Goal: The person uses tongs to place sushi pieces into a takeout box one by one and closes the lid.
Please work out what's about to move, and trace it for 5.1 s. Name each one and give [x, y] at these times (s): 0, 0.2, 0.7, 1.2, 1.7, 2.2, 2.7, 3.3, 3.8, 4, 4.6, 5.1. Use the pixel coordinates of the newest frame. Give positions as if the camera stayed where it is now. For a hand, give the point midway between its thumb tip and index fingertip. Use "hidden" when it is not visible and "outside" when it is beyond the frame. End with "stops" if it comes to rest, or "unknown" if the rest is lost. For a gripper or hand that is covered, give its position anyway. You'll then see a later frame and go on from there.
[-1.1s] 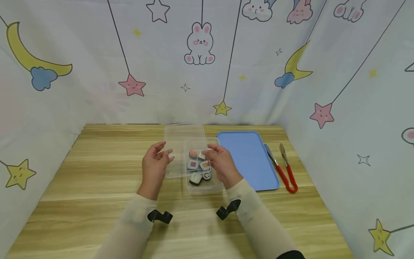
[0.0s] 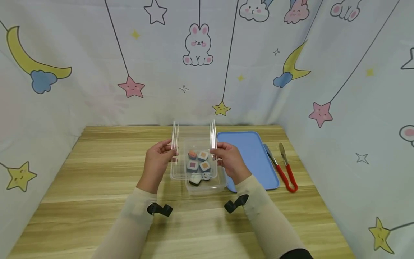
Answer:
clear plastic takeout box lid: [194, 149] [195, 148] [197, 142] [199, 141] [201, 150] [202, 157] [204, 160] stops
left hand: [172, 144] [174, 143] [176, 143] [177, 146] [179, 151] [181, 154] [181, 158] [182, 159] [182, 160] [183, 161] [186, 157] [190, 160]
right hand: [207, 148] [208, 147] [211, 144] [213, 145] [214, 145] [215, 147] [216, 153] stops

